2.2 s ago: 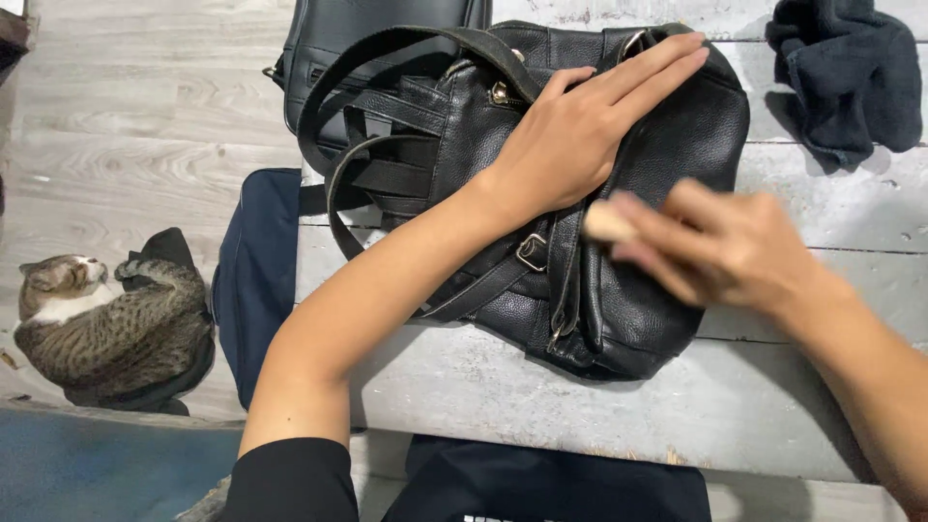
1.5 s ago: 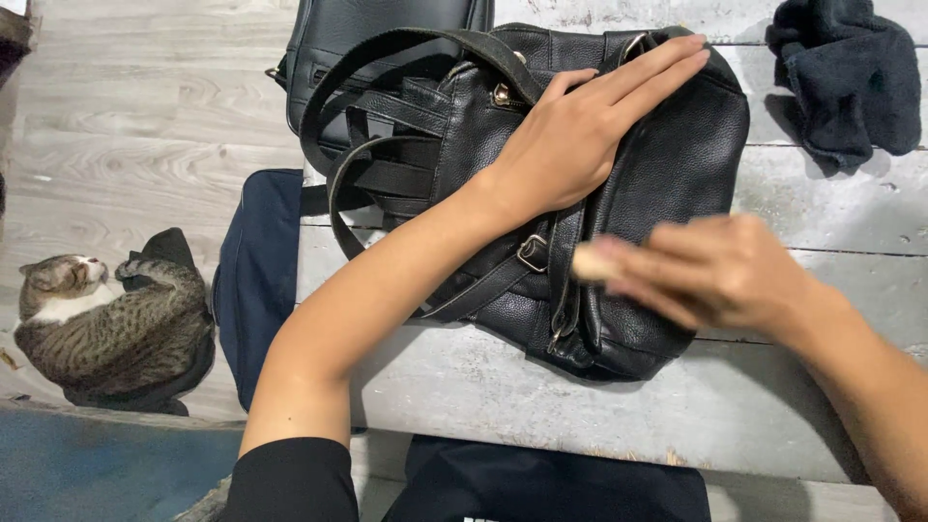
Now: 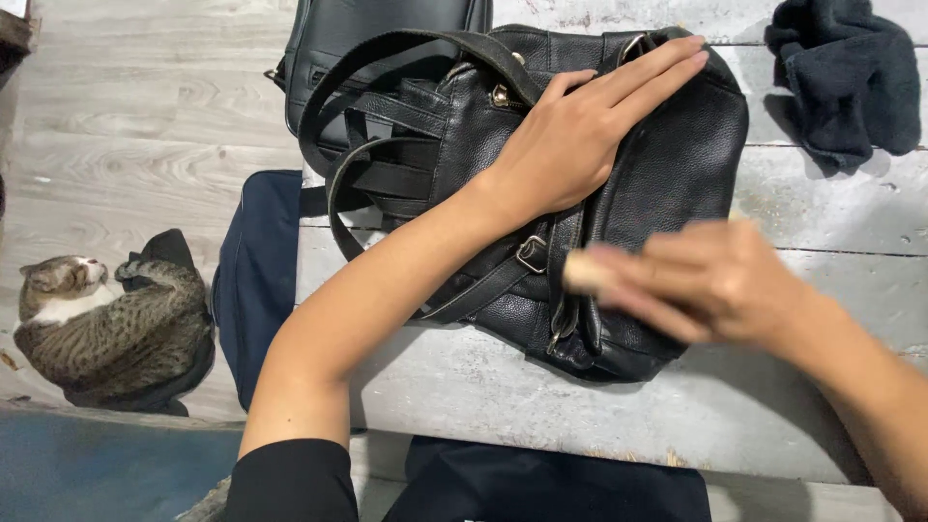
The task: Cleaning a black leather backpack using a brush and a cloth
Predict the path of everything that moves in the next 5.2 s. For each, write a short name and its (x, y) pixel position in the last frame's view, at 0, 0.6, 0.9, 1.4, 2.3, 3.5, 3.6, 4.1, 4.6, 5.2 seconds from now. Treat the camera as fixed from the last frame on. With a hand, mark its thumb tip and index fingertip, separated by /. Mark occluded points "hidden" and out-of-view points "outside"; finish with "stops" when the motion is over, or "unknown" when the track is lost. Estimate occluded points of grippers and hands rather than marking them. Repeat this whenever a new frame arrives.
wooden-handled brush: (631, 276) (619, 305) (647, 207) (670, 159) (624, 287) (635, 284) (650, 190) (627, 306) (628, 310) (627, 265)
left hand: (593, 137)/(702, 61) (604, 135)/(702, 63) (597, 131)/(700, 52) (635, 58)/(666, 3) (643, 74)/(681, 44) (632, 44)/(678, 28) (628, 47)/(674, 30) (626, 51)/(672, 34) stops
right hand: (610, 294)/(593, 253) (606, 326)/(581, 286) (622, 211)/(624, 175) (670, 157)/(653, 132) (645, 304)/(593, 282) (657, 302)/(609, 280) (694, 208)/(638, 179) (657, 325)/(601, 302) (668, 329)/(603, 305) (658, 278)/(615, 253)

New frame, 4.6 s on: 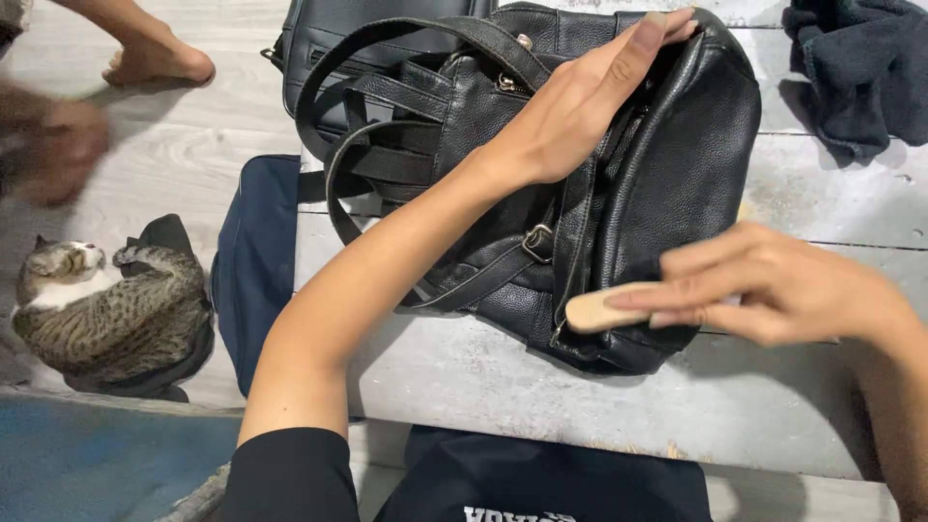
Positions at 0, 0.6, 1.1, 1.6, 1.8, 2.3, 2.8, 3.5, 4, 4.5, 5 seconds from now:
wooden-handled brush: (638, 303) (638, 256) (633, 275) (637, 307) (679, 143) (644, 237) (638, 252) (812, 102) (778, 165) (775, 175) (775, 175)
dark navy cloth: (863, 68) (863, 68) (863, 68) (863, 68) (863, 68) (863, 68) (863, 68) (863, 68) (863, 68) (882, 30) (890, 35)
left hand: (646, 31)/(691, 16) (646, 26)/(692, 18) (650, 31)/(699, 18) (652, 30)/(700, 18) (649, 33)/(697, 19) (652, 28)/(699, 18) (648, 29)/(695, 19) (673, 138)/(697, 28) (669, 88)/(714, 36) (618, 93)/(705, 25) (616, 98)/(702, 27)
right hand: (678, 322)/(611, 297) (668, 270)/(625, 244) (664, 292)/(610, 272) (683, 330)/(609, 305) (710, 167)/(669, 140) (667, 263)/(627, 225) (668, 282)/(627, 243) (804, 130)/(828, 60) (747, 194)/(780, 103) (833, 55)/outside (845, 75)/(862, 28)

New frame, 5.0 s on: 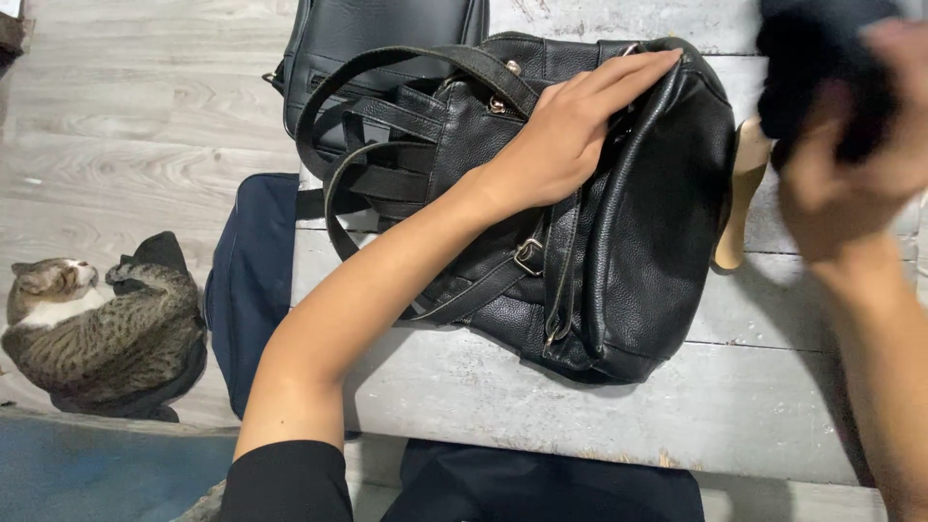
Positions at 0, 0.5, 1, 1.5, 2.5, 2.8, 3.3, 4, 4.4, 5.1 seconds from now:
dark navy cloth: (826, 73) (590, 290) (614, 236) (672, 136) (605, 238) (635, 170) (624, 185) (606, 249) (606, 244) (621, 196)
left hand: (598, 121)/(674, 58) (585, 127)/(672, 63) (590, 128)/(676, 64) (611, 136)/(677, 61) (586, 130)/(672, 63) (628, 143)/(671, 64) (589, 136)/(672, 65) stops
right hand: (801, 102)/(812, 62) (613, 331)/(570, 309) (634, 289)/(595, 279) (690, 183)/(641, 177) (649, 282)/(611, 276) (662, 200)/(629, 205) (656, 228)/(618, 231) (647, 295)/(610, 294) (640, 292)/(609, 286) (644, 241)/(613, 235)

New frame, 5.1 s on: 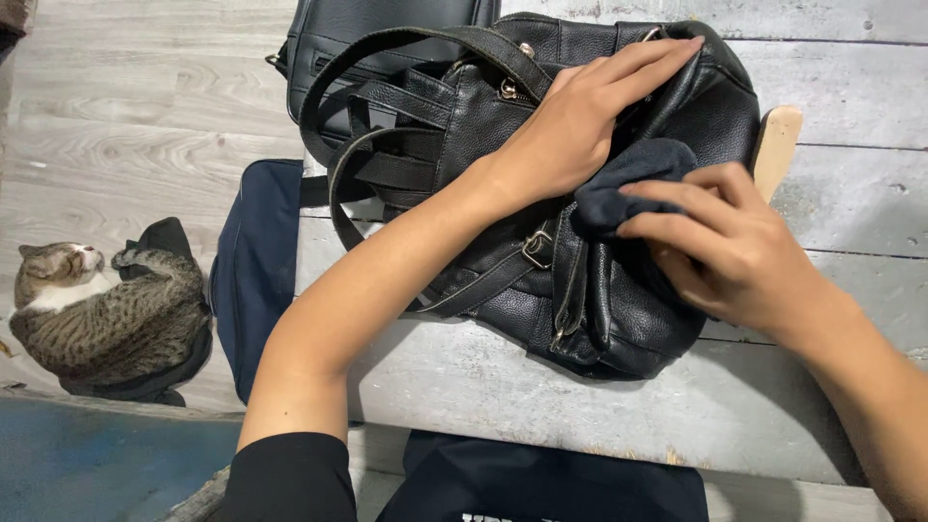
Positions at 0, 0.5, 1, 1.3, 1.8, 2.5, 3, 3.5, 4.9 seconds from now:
wooden-handled brush: (770, 168) (770, 168) (770, 168) (770, 168) (781, 168) (716, 165) (807, 181) (811, 142) (825, 128)
dark navy cloth: (638, 188) (772, 154) (865, 82) (876, 79) stops
left hand: (601, 119)/(695, 49) (592, 123)/(699, 44) (615, 103)/(698, 41) (682, 153)/(698, 43) (665, 109)/(693, 43) (491, 88)/(467, 26) (690, 142)/(682, 127) (719, 132)/(801, 137) (546, 154)/(594, 147)
right hand: (658, 235)/(625, 229) (858, 139)/(829, 99) (829, 76)/(835, 47) (804, 97)/(834, 114) (770, 170)/(827, 195) (702, 188)/(727, 180) (663, 251)/(699, 185) (639, 274)/(647, 218) (759, 205)/(822, 160)

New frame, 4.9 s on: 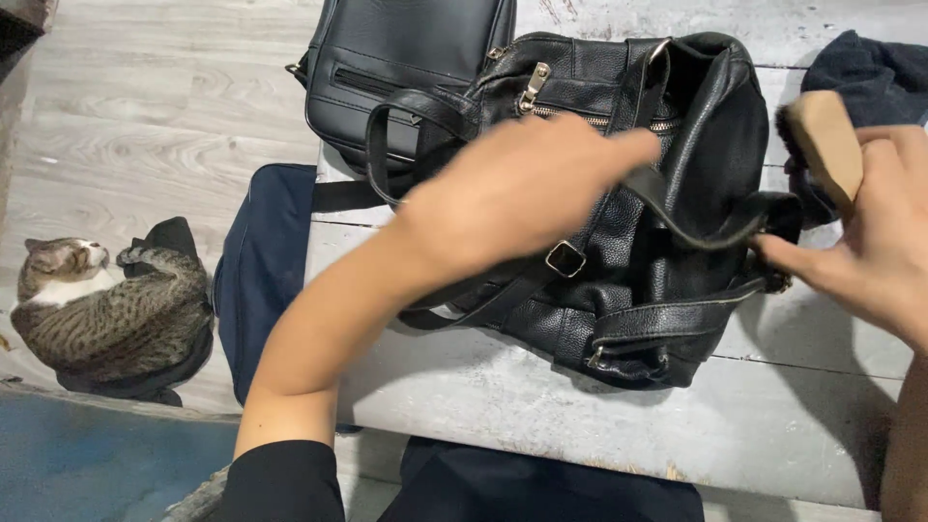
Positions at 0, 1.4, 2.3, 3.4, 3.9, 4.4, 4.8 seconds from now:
black leather backpack: (602, 210) (601, 211) (580, 209) (574, 214) stops
wooden-handled brush: (829, 160) (773, 255) (737, 212) (515, 215) (501, 219) (506, 222) (541, 191)
left hand: (560, 174)/(607, 169) (627, 198)/(586, 198) (506, 184)/(496, 190) (541, 185)/(524, 198) (562, 190)/(549, 202) (563, 184)/(546, 194) (554, 184)/(553, 199)
right hand: (763, 229)/(825, 189) (698, 249)/(758, 252) (693, 227)/(739, 237) (530, 208)/(524, 190) (551, 219)/(483, 200) (546, 221)/(494, 201) (576, 206)/(523, 179)

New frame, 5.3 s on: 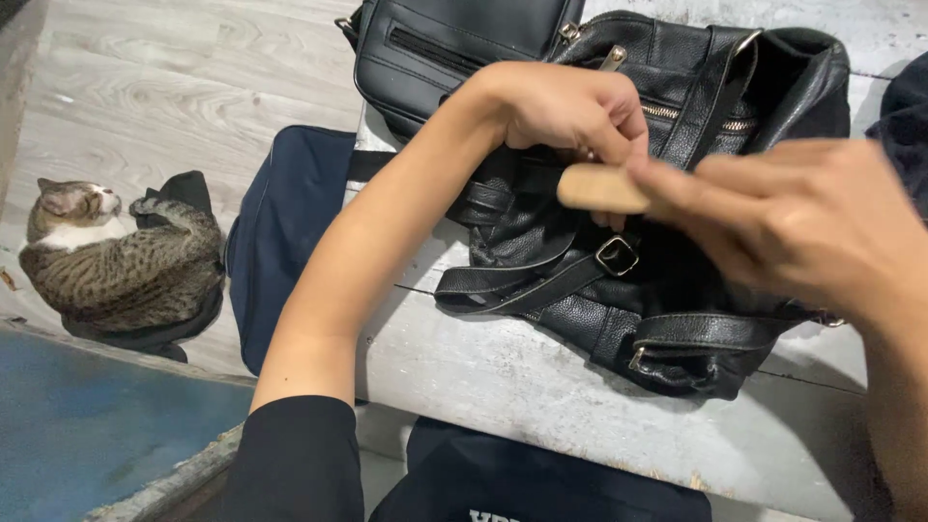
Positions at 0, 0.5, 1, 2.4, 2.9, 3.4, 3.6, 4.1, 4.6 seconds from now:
black leather backpack: (648, 203) (645, 202) (645, 205) (675, 202) (674, 200) (675, 201) (676, 201) (691, 202) (684, 204)
wooden-handled brush: (645, 193) (654, 208) (669, 226) (771, 189) (719, 210) (699, 198) (801, 199) (822, 172) (796, 185)
left hand: (629, 176)/(628, 190) (624, 178)/(620, 189) (635, 185)/(622, 190) (651, 196)/(689, 208) (639, 198)/(690, 207) (637, 197)/(692, 205) (641, 201)/(687, 217) (658, 201)/(668, 225) (649, 207)/(719, 204)
right hand: (676, 206)/(627, 167) (702, 215)/(639, 170) (749, 213)/(651, 185) (797, 181)/(739, 168) (786, 201)/(708, 185) (789, 187)/(704, 176) (840, 196)/(770, 179) (860, 143)/(823, 151) (850, 160)/(768, 156)

